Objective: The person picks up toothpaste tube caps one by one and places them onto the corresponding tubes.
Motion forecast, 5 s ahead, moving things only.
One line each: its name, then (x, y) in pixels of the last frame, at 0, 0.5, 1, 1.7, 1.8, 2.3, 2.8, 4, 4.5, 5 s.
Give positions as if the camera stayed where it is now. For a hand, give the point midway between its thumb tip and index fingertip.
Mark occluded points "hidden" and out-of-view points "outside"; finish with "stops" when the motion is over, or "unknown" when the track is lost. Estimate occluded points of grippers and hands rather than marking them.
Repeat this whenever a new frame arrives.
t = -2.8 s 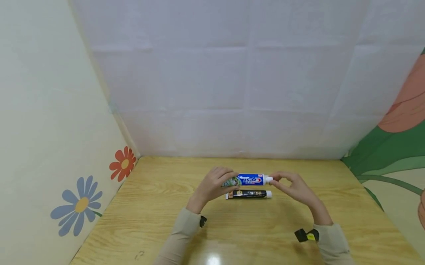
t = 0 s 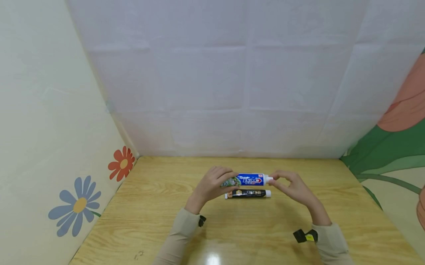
blue and green Crest toothpaste tube: (244, 180) (244, 180) (244, 180) (244, 180) (243, 180) (244, 181) (243, 181) (245, 182) (246, 186) (247, 191)
small white toothpaste cap: (270, 180) (269, 180) (269, 180) (269, 180) (269, 180) (270, 180) (269, 180) (271, 183) (272, 186) (273, 191)
left hand: (231, 183) (231, 183) (230, 183) (230, 183) (230, 183) (231, 183) (231, 184) (233, 185) (232, 188) (231, 193)
right hand: (261, 183) (263, 184) (260, 183) (261, 182) (261, 182) (262, 183) (262, 184) (263, 186) (264, 190) (265, 193)

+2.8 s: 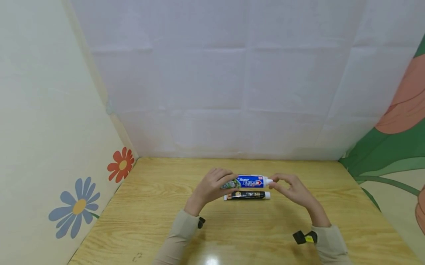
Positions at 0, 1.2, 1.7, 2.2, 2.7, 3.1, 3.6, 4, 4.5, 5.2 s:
blue and green Crest toothpaste tube: (244, 182) (246, 183) (246, 187) (247, 192) (247, 196) (249, 199) (249, 203) (249, 205) (249, 210) (250, 215)
small white toothpaste cap: (270, 181) (271, 184) (272, 187) (273, 192) (274, 197) (274, 200) (275, 204) (275, 205) (274, 210) (274, 215)
left hand: (231, 185) (234, 186) (233, 189) (231, 194) (230, 198) (230, 202) (230, 206) (229, 208) (229, 211) (230, 217)
right hand: (263, 185) (264, 187) (265, 191) (265, 194) (266, 199) (267, 202) (268, 205) (268, 208) (267, 211) (268, 217)

